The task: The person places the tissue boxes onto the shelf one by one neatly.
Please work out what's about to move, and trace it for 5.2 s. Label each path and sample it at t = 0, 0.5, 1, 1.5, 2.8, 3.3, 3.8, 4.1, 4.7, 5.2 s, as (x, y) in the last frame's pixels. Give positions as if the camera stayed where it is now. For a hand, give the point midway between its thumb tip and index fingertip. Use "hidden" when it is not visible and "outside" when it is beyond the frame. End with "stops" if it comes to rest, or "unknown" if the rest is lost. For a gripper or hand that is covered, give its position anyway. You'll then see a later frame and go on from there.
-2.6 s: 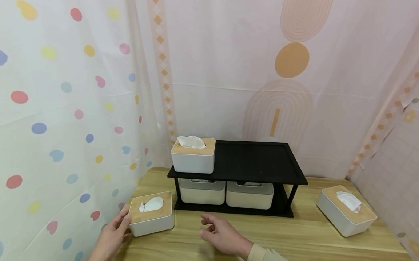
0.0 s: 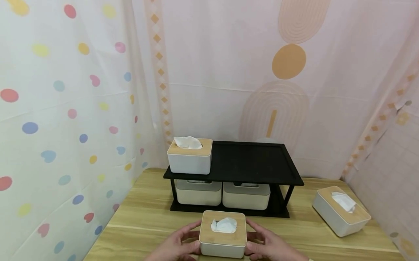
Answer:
white tissue box with wooden lid: (223, 233) (223, 233) (223, 233) (223, 233) (224, 234) (225, 231) (230, 213) (233, 199) (236, 183) (236, 170)
left hand: (191, 228) (191, 228) (192, 229) (192, 229) (193, 231) (193, 228) (197, 211) (200, 200) (203, 182) (205, 170)
right hand: (237, 226) (237, 225) (237, 226) (236, 226) (238, 226) (239, 222) (244, 208) (248, 198) (249, 182) (249, 168)

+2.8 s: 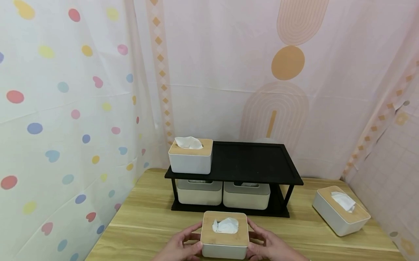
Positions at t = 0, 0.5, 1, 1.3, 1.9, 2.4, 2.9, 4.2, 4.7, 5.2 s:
white tissue box with wooden lid: (225, 233) (226, 230) (230, 212) (233, 198) (236, 183) (236, 169) (235, 163) (233, 158) stops
left hand: (194, 230) (194, 227) (198, 210) (201, 199) (204, 181) (205, 169) (207, 169) (214, 177) (215, 177) (214, 180)
right hand: (238, 226) (239, 221) (244, 208) (248, 197) (249, 182) (249, 168) (247, 166) (243, 169) stops

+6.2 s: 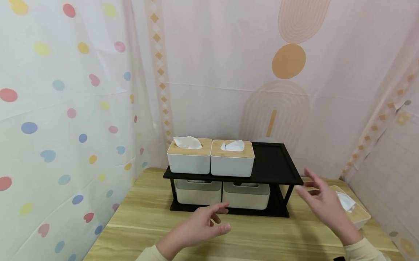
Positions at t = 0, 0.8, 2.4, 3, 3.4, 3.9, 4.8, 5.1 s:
white tissue box with wooden lid: (343, 209) (340, 210) (283, 234) (281, 235) (279, 233) (281, 219) (287, 182) (285, 174)
left hand: (222, 213) (226, 228) (250, 235) (249, 234) (248, 231) (249, 219) (253, 183) (251, 176)
right hand: (290, 176) (337, 207) (292, 230) (291, 228) (288, 225) (292, 213) (300, 179) (298, 173)

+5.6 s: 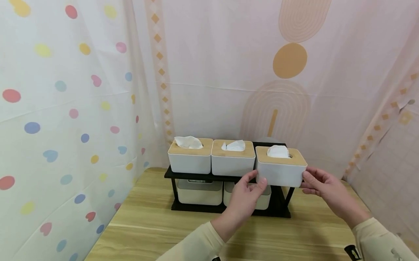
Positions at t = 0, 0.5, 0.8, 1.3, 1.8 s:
left hand: (251, 174) (252, 175) (255, 183) stops

